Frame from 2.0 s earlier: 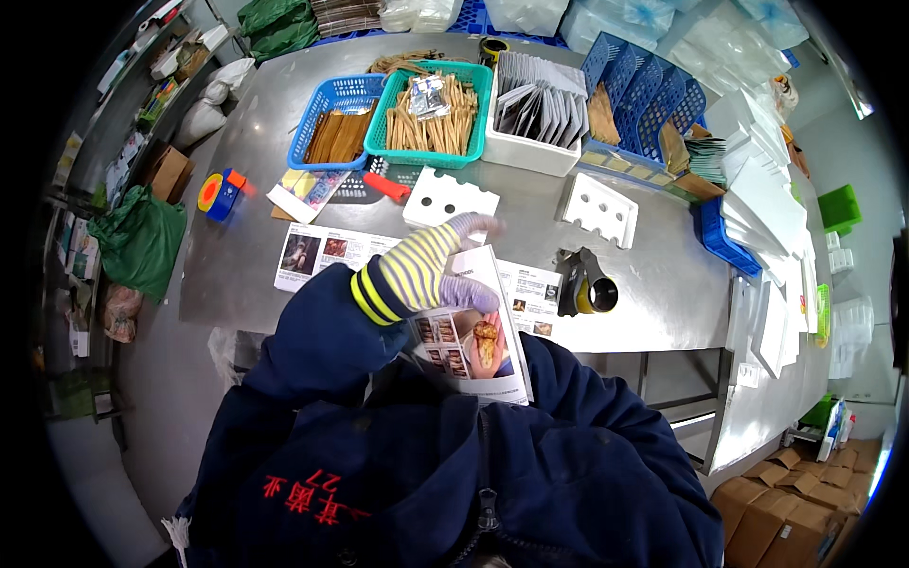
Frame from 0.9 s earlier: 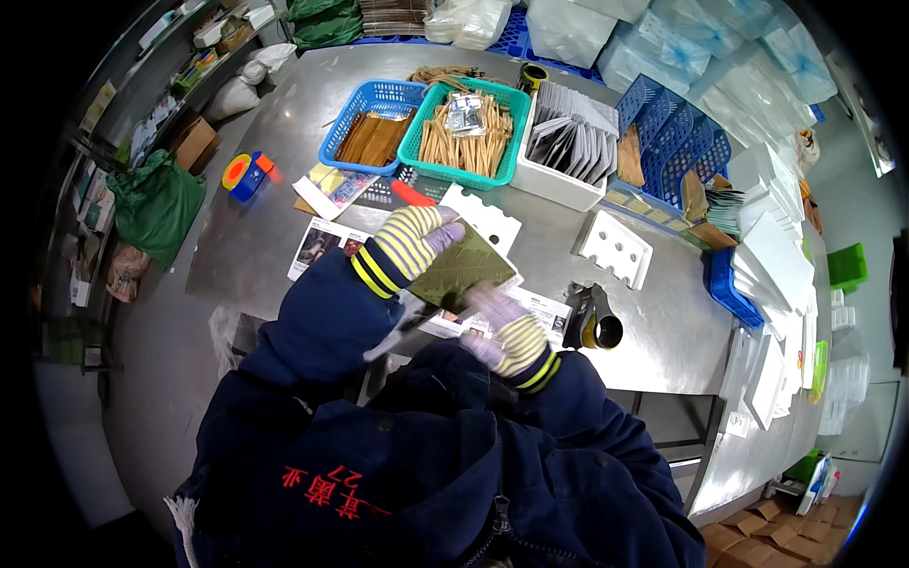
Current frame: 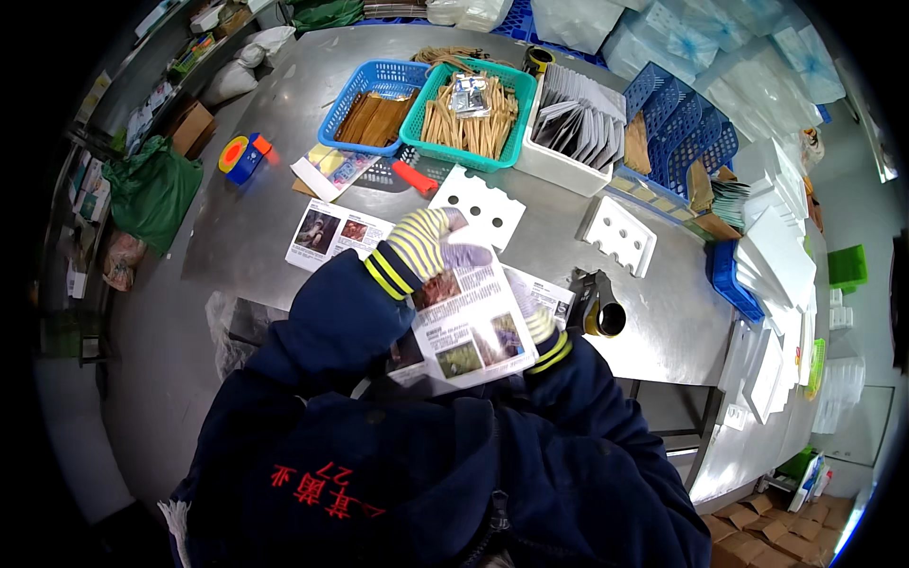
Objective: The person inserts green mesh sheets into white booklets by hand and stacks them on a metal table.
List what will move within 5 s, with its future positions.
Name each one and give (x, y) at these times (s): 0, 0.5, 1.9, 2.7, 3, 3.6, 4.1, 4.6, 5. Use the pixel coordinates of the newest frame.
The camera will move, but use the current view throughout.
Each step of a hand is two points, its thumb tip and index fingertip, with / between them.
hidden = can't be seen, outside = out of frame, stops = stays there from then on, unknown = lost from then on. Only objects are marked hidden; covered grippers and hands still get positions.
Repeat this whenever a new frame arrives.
green and white fold-out brochure: (469, 321) (484, 256) (561, 105) hidden hidden hidden hidden hidden hidden
green and white fold-out brochure: (338, 234) (338, 234) (338, 234) (338, 234) (338, 234) (484, 265) (515, 260) (462, 258) (553, 289)
left hand: (483, 264)/(475, 243) (451, 236)/(462, 224) (390, 236)/(395, 232) (412, 256)/(420, 253) (423, 255)/(431, 254) (469, 305)/(474, 305) (537, 302)/(530, 302) (475, 287)/(464, 283) (533, 270)/(523, 260)
right hand: (510, 259)/(450, 268) (555, 277)/(553, 250) (577, 102)/(599, 104) (592, 127)/(615, 113) (570, 264)/(569, 256) (543, 354)/(565, 338) (500, 355)/(522, 322) (501, 297)/(503, 301) (527, 278)/(527, 274)

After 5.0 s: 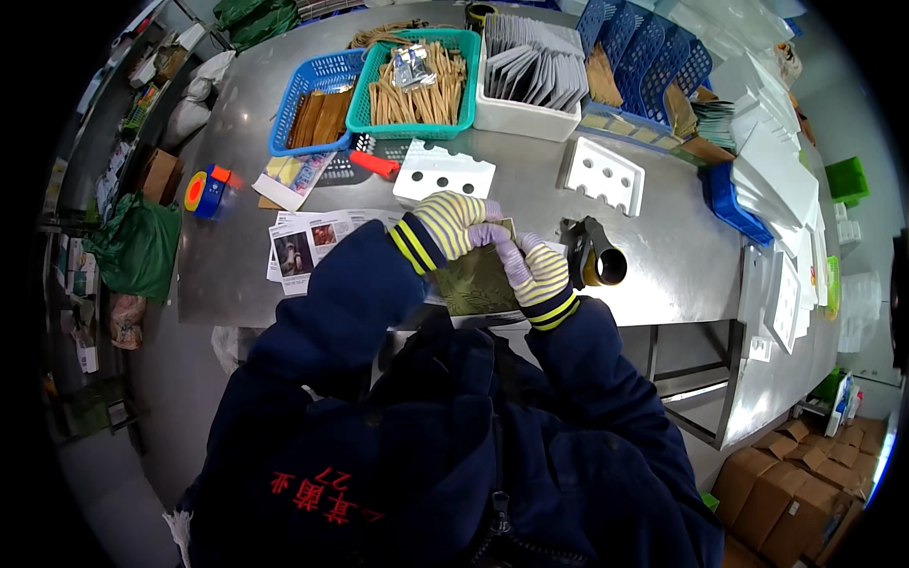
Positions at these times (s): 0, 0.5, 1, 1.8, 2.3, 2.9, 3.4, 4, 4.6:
green and white fold-out brochure: (472, 277) (484, 232) (484, 313) (487, 240) (453, 241) (467, 304) (457, 238) (398, 242) (371, 242)
left hand: (504, 234)/(494, 225) (501, 167)/(485, 164) (498, 292)/(503, 221) (473, 229)/(484, 191) (452, 195)/(456, 187) (484, 266)/(472, 184) (432, 226)/(435, 200) (380, 196)/(390, 174) (324, 194)/(337, 170)
right hand: (500, 245)/(501, 240) (511, 205)/(528, 178) (474, 301)/(437, 311) (595, 272)/(593, 222) (511, 257)/(525, 212) (459, 289)/(422, 322) (518, 253)/(505, 239) (420, 275)/(397, 247) (411, 237)/(414, 232)

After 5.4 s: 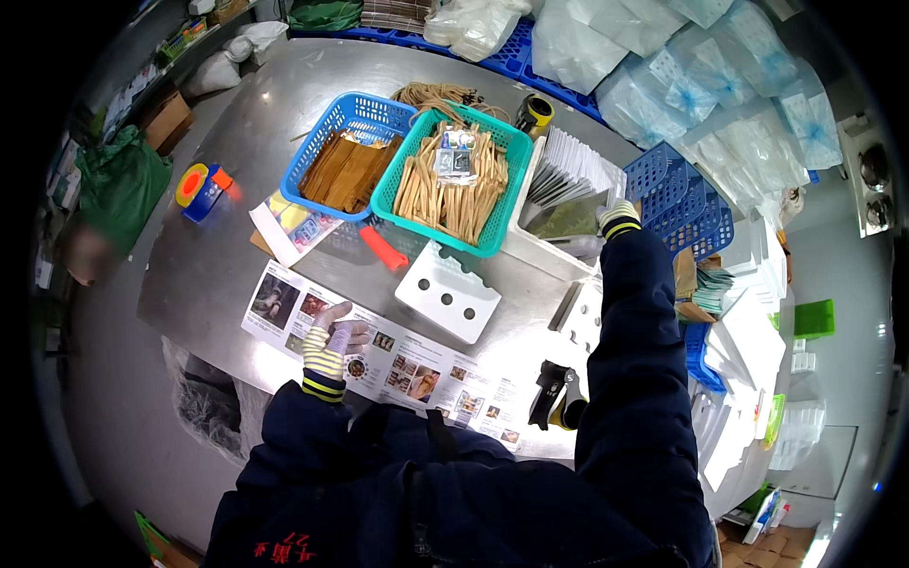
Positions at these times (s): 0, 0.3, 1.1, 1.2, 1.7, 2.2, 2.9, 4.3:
green and white fold-out brochure: (389, 361) (389, 361) (389, 361) (389, 361) (400, 360) (392, 357) (383, 340) (463, 469)
left hand: (346, 323)/(347, 306) (354, 326)/(355, 311) (379, 336)/(387, 327) (390, 345)/(397, 339) (431, 407)/(436, 401) (505, 398)/(489, 388) (442, 364)/(430, 355) (499, 480)/(506, 408)
right hand: (597, 208)/(613, 210) (595, 198)/(608, 196) (521, 350)/(524, 337) (504, 403)/(508, 390) (511, 432)/(532, 419) (454, 455)/(483, 422) (475, 390)/(477, 383) (459, 468)/(429, 486)

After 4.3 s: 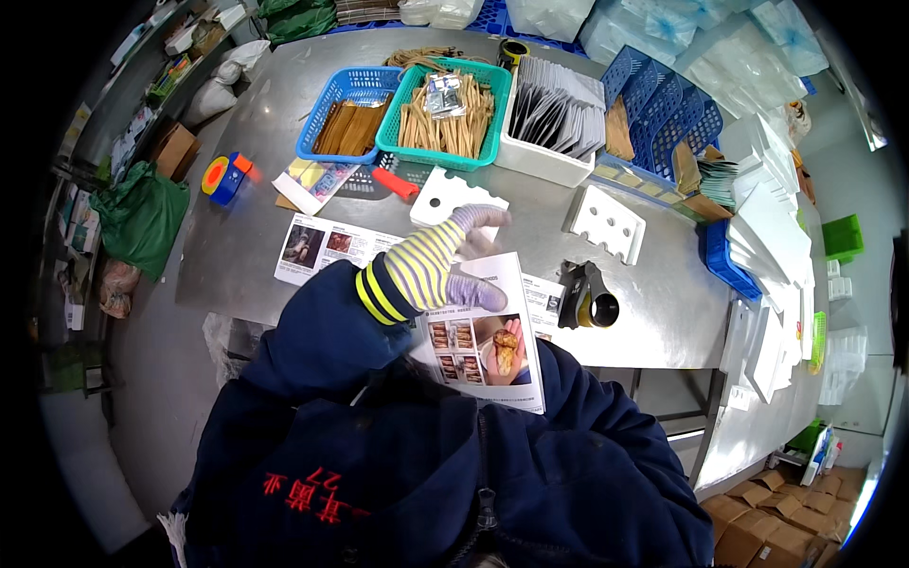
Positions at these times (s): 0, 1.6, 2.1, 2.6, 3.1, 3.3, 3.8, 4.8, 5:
green and white fold-out brochure: (483, 338) (467, 321) (443, 291) (414, 266) (407, 237) (446, 167) (542, 124) hidden hidden
green and white fold-out brochure: (334, 248) (334, 248) (334, 248) (334, 248) (334, 248) (334, 248) (334, 248) (334, 248) (443, 254)
left hand: (504, 303)/(505, 244) (479, 288)/(474, 229) (452, 260)/(447, 237) (419, 230)/(425, 224) (363, 203)/(378, 196) (365, 222)/(377, 219) (378, 252)/(386, 250) (446, 299)/(452, 302) (462, 313)/(466, 315)
right hand: (470, 316)/(443, 341) (463, 298)/(430, 311) (497, 292)/(485, 283) (433, 319)/(432, 276) (455, 257)/(454, 241) (489, 181)/(496, 179) (563, 120)/(580, 110) (542, 350)/(563, 332) (535, 352)/(560, 330)

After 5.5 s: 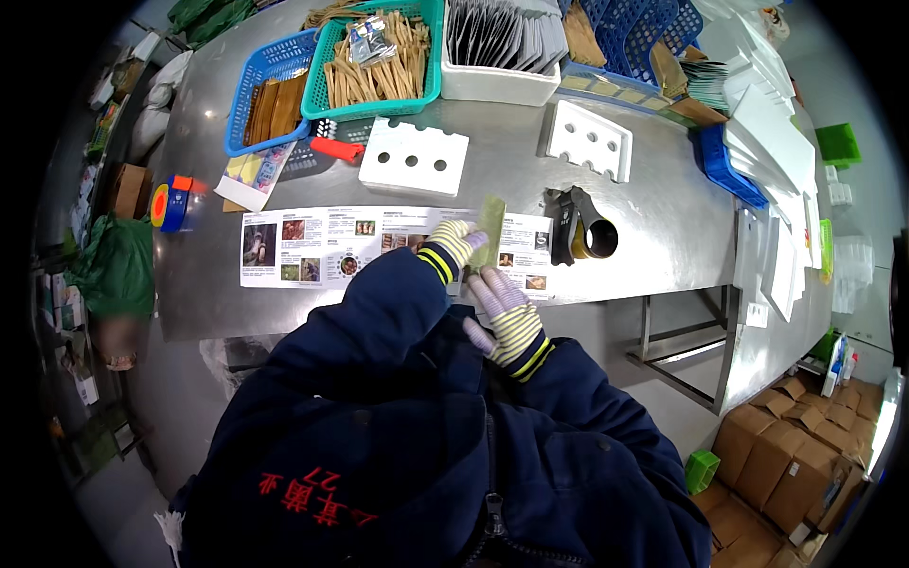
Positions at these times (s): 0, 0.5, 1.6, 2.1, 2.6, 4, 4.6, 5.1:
green and white fold-out brochure: (376, 239) (369, 243) (469, 258) (460, 276) (420, 230) (437, 295) (398, 236) (376, 224)
left hand: (486, 236)/(479, 234) (438, 236)/(421, 216) (443, 263)/(442, 214) (429, 242)/(423, 213) (377, 189)/(399, 187) (432, 275)/(381, 145) (348, 207)/(345, 180) (310, 191)/(331, 179)
right hand: (476, 319)/(486, 274) (471, 253)/(479, 247) (510, 161)/(494, 160) (450, 250)/(449, 264) (504, 236)/(477, 202) (414, 291)/(384, 321) (459, 241)/(442, 233) (415, 282)/(385, 259)

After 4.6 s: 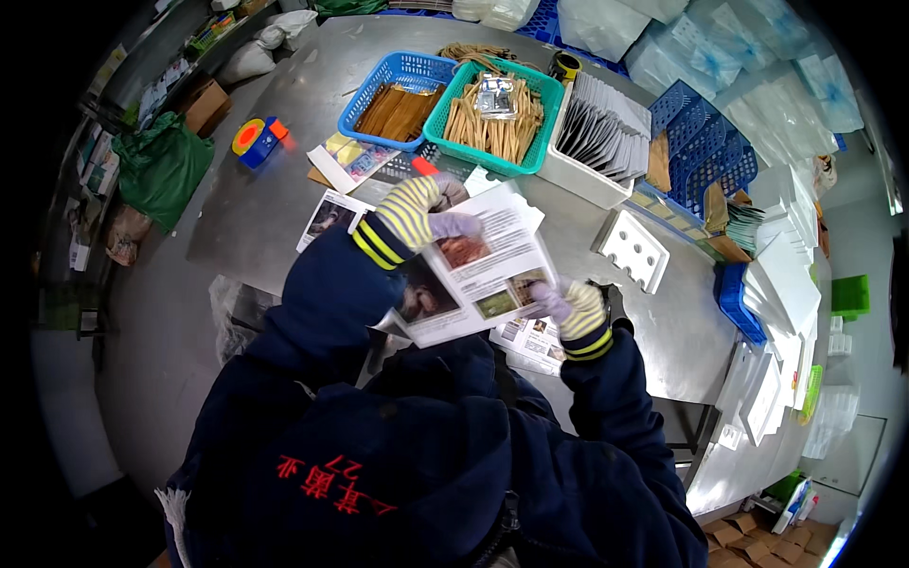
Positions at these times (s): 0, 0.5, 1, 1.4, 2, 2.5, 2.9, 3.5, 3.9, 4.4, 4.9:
green and white fold-out brochure: (472, 270) (454, 251) (446, 226) (566, 122) hidden hidden hidden hidden hidden hidden hidden
green and white fold-out brochure: (334, 217) (334, 217) (334, 217) (334, 217) (334, 217) (334, 217) (476, 274) (455, 262) (504, 304) (500, 266) (515, 341)
left hand: (476, 227)/(472, 207) (451, 201)/(463, 200) (412, 183)/(423, 178) (403, 207)/(410, 203) (412, 241)/(420, 239) (463, 287)/(470, 289) (510, 318)/(509, 311) (497, 287)/(487, 282) (534, 283)/(534, 258) (542, 209)/(527, 202) (542, 320)/(556, 257)
right hand: (541, 289)/(526, 279) (490, 308)/(479, 280) (494, 246)/(489, 239) (586, 135)/(614, 117) (574, 133)/(599, 121) (558, 357)/(576, 340) (541, 359)/(571, 338) (523, 321)/(529, 316) (519, 312)/(528, 304) (577, 289)/(586, 274) (528, 289)/(509, 283)

